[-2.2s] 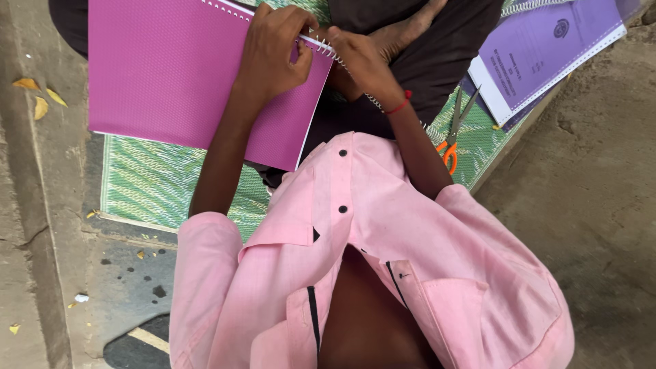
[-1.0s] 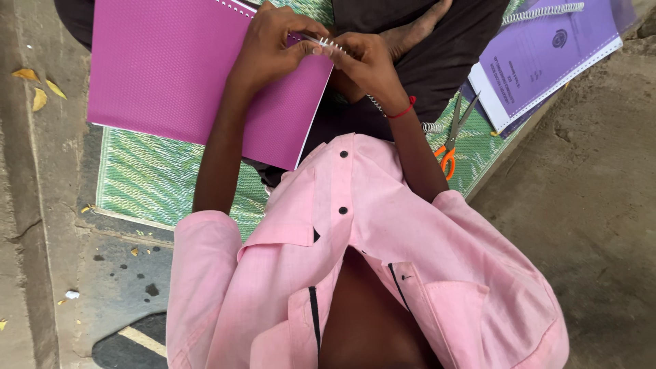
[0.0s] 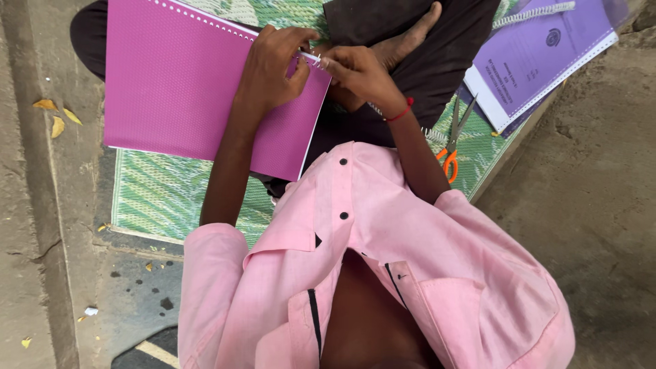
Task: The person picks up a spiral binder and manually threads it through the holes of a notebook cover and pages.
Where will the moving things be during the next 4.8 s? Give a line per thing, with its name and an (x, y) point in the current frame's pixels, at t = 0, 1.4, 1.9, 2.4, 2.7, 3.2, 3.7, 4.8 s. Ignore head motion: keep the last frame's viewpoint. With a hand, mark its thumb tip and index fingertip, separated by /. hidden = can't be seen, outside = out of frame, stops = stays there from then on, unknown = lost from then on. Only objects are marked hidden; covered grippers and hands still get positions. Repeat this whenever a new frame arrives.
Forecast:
left hand: (304, 59)/(314, 36) (317, 84)/(313, 56) (315, 79)/(315, 54) (309, 71)/(313, 55) (313, 70)/(312, 54) (315, 58)/(307, 57) (310, 68)/(308, 53) (289, 58)/(310, 25)
right hand: (323, 69)/(322, 70) (326, 74)/(328, 65) (322, 74)/(330, 62) (327, 69)/(328, 68) (320, 73)/(327, 52) (325, 69)/(324, 69) (318, 73)/(315, 61) (312, 69)/(317, 57)

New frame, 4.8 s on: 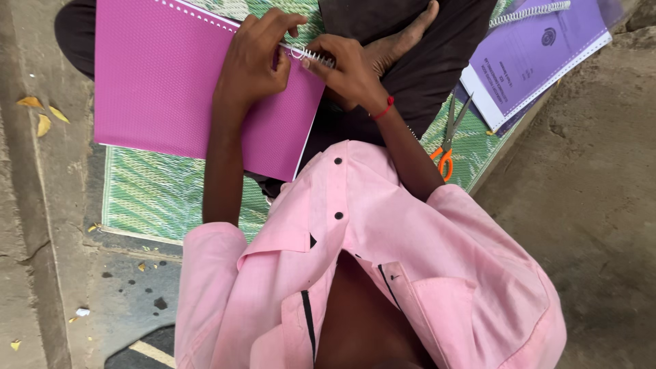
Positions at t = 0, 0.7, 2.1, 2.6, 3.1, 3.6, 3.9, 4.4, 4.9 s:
left hand: (281, 54)/(301, 19) (282, 51)/(302, 15) (288, 54)/(304, 25) (297, 56)/(305, 21) (298, 61)/(304, 39) (294, 56)/(301, 11) (292, 57)/(301, 9) (286, 59)/(296, 11) (286, 54)/(297, 20)
right hand: (305, 64)/(309, 53) (302, 62)/(311, 36) (311, 62)/(313, 35) (313, 56)/(310, 39) (314, 58)/(309, 42) (297, 58)/(300, 47) (300, 58)/(307, 49) (302, 62)/(313, 54) (296, 55)/(305, 51)

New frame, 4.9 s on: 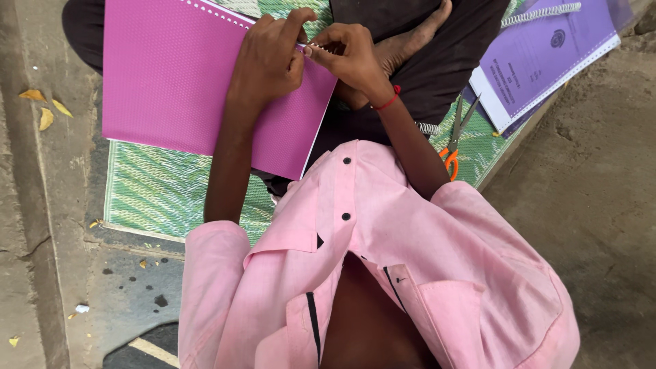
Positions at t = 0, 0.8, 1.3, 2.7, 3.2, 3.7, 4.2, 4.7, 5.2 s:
left hand: (297, 48)/(311, 13) (293, 44)/(295, 43) (302, 47)/(300, 41) (310, 59)/(306, 31) (300, 45)/(307, 33) (307, 26)/(298, 37) (309, 56)/(300, 39) (291, 33)/(301, 15) (295, 29)/(302, 12)
right hand: (306, 50)/(314, 46) (317, 52)/(312, 42) (337, 49)/(328, 55) (335, 52)/(338, 65) (332, 49)/(332, 60) (320, 58)/(330, 48) (319, 52)/(325, 42) (303, 41)/(307, 36) (299, 51)/(309, 36)

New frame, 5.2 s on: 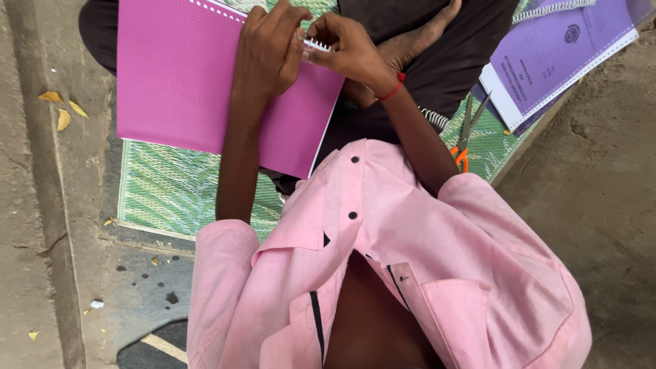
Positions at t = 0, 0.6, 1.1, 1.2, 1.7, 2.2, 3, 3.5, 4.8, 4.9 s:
white spiral binding coil: (373, 79) (373, 80) (374, 81) (375, 79) (373, 82) (368, 87) (370, 78) (368, 77) (360, 71) (360, 76)
left hand: (299, 32)/(306, 14) (298, 22)/(306, 1) (294, 40)/(298, 35) (296, 43)/(300, 40) (305, 49)/(303, 38) (311, 45)/(303, 32) (301, 46)/(307, 29) (306, 14)/(283, 37) (280, 39)/(294, 25) (278, 34)/(292, 21)
right hand: (304, 53)/(314, 38) (315, 52)/(316, 50) (320, 49)/(317, 44) (319, 49)/(315, 42) (315, 58)/(319, 29) (312, 63)/(320, 43) (322, 54)/(324, 49) (315, 58)/(328, 51) (308, 51)/(321, 42) (320, 47)/(315, 40)

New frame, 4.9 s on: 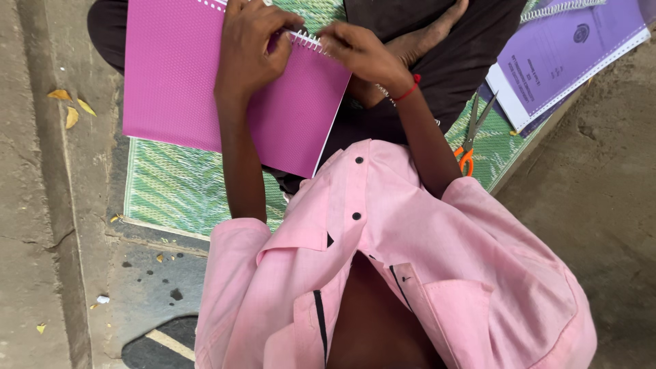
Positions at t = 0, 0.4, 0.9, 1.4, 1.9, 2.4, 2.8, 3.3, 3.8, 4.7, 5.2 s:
left hand: (282, 34)/(296, 21) (286, 29)/(297, 13) (289, 42)/(296, 9) (283, 41)/(295, 5) (278, 31)/(291, 0) (275, 29)/outside (275, 29)/(287, 2) (281, 42)/(287, 5) (282, 40)/(294, 21) (280, 40)/(285, 4) (274, 31)/(282, 10)
right hand: (325, 46)/(320, 39) (328, 37)/(322, 45) (320, 31)/(317, 46) (300, 35)/(304, 39) (294, 34)/(308, 38) (297, 55)/(314, 41) (305, 54)/(318, 45) (314, 43)/(314, 41) (306, 58)/(309, 29) (285, 43)/(295, 45) (288, 43)/(305, 37)

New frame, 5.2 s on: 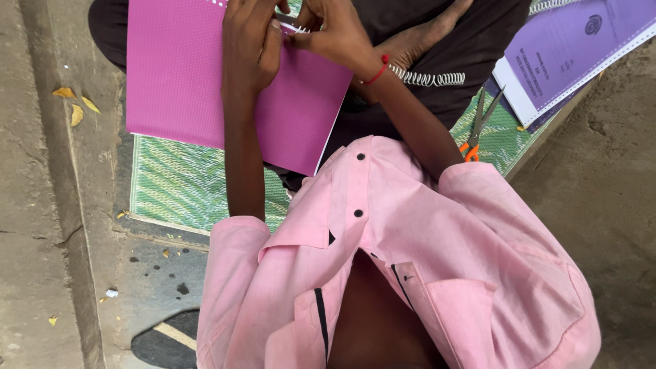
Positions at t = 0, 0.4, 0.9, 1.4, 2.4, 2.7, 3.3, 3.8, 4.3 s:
white spiral binding coil: (367, 62) (363, 63) (364, 65) (366, 58) (366, 84) (368, 75) (365, 80) stops
left hand: (275, 24)/(284, 3) (279, 24)/(285, 3) (276, 25)/(282, 6) (280, 36)/(281, 27) (280, 34)/(294, 13) (289, 36)/(300, 3) (288, 30)/(296, 24) (294, 39)/(300, 19) (296, 38)/(301, 21)
right hand: (291, 37)/(308, 30) (292, 36)/(299, 30) (299, 51)/(310, 35) (300, 49)/(306, 37) (302, 55)/(303, 45) (303, 63)/(307, 24) (318, 52)/(313, 34) (319, 58)/(326, 49) (313, 51)/(323, 37)

